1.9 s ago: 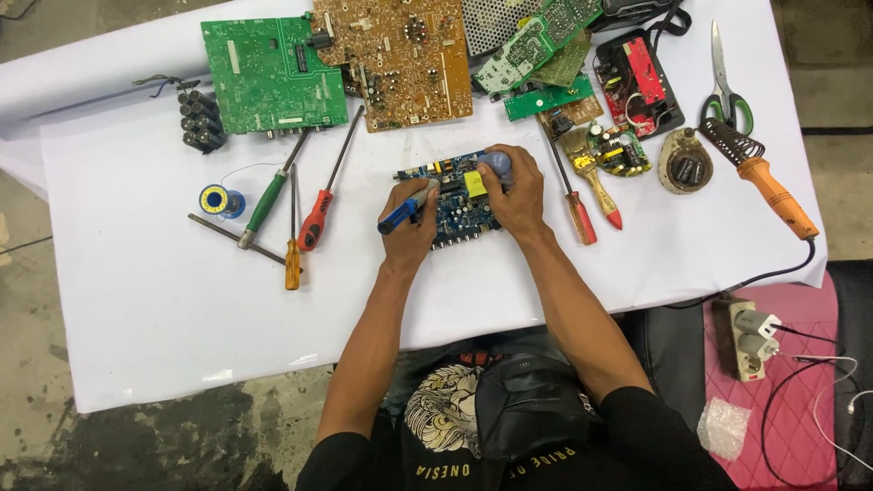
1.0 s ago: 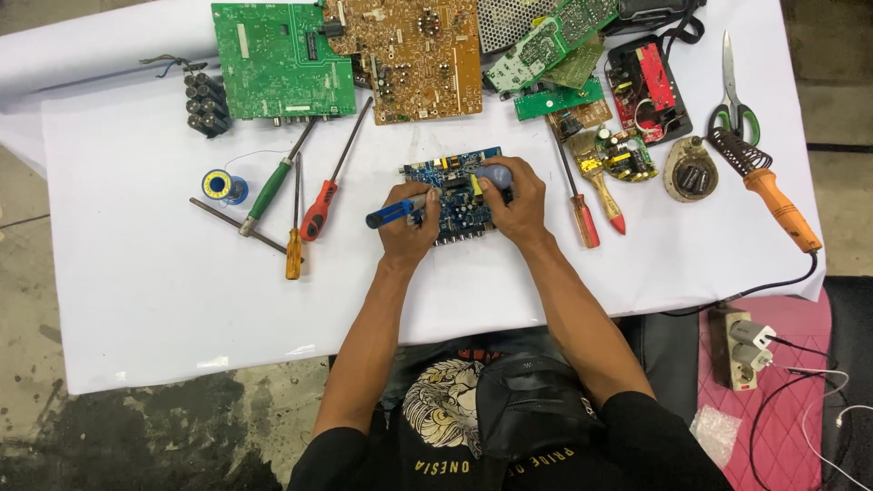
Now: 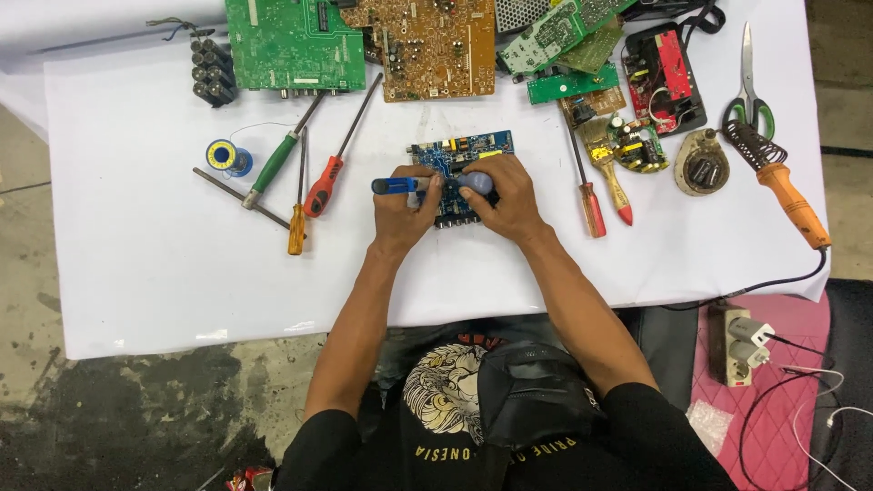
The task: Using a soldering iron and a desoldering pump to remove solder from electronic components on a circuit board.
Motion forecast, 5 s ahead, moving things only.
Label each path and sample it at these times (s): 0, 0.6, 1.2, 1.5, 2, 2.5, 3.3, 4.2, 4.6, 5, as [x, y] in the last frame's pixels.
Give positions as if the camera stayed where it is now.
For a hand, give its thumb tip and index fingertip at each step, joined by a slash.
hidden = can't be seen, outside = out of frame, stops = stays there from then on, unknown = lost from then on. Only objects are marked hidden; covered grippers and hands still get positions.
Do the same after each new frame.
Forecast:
blue and silver pen-shaped tool: [402, 185] [407, 202] [409, 208] [409, 206] [411, 206] [412, 208] [398, 194] stops
left hand: [437, 176]/[432, 176] [442, 191]/[436, 189] [441, 191]/[437, 194] [443, 193]/[439, 194] [442, 191]/[439, 193] [443, 191]/[441, 193] [432, 181]/[425, 182] [426, 172]/[421, 171] [431, 175]/[424, 172] [432, 178]/[427, 180]

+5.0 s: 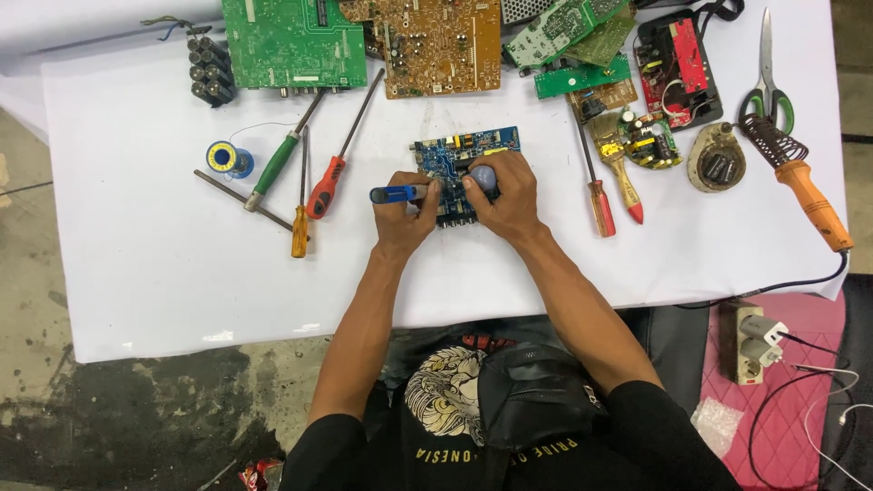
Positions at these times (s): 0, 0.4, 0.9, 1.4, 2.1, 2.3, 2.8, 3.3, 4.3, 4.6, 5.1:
blue and silver pen-shaped tool: [400, 194] [396, 191] [396, 191] [393, 194] [391, 188] [393, 191] [386, 187] [400, 199] [406, 172] [398, 169] [406, 174]
tool with rounded gray-blue handle: [482, 177] [478, 175] [476, 175] [473, 172] [468, 173] [467, 173] [470, 171] [478, 165] [491, 156] stops
left hand: [436, 180]/[431, 182] [433, 176]/[426, 177] [435, 178]/[430, 180] [432, 176]/[425, 175] [425, 168]/[418, 164] [428, 170]/[423, 165] [426, 168]/[420, 166] [436, 181]/[432, 177] [447, 157]/[440, 151] stops
right hand: [465, 175]/[474, 169] [463, 175]/[471, 166] [459, 176]/[469, 167] [460, 175]/[466, 164] [453, 179]/[460, 162] [451, 181]/[458, 163] [454, 178]/[461, 163] [464, 167]/[472, 154] [476, 157]/[483, 146] [483, 156]/[489, 147] [482, 156]/[492, 147]

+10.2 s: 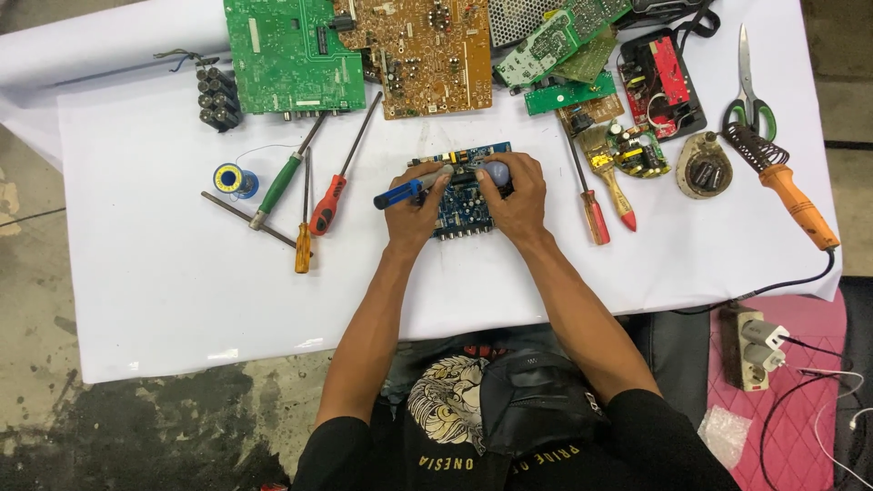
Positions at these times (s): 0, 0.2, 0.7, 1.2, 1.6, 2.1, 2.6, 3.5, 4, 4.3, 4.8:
tool with rounded gray-blue handle: [494, 173] [500, 171] [504, 173] [502, 177] [500, 174] [475, 177] stops
left hand: [449, 173]/[443, 163] [449, 173]/[443, 166] [438, 172]/[434, 165] [435, 167]/[430, 163] [439, 174]/[431, 171] [431, 172]/[422, 165] [434, 170]/[425, 164] [437, 173]/[427, 167] [447, 176]/[437, 172] [441, 176]/[432, 175] [436, 175]/[427, 168]
right hand: [480, 171]/[487, 162] [484, 169]/[492, 160] [487, 168]/[494, 160] [486, 173]/[491, 166] [483, 170]/[490, 163] [460, 178]/[464, 168] stops

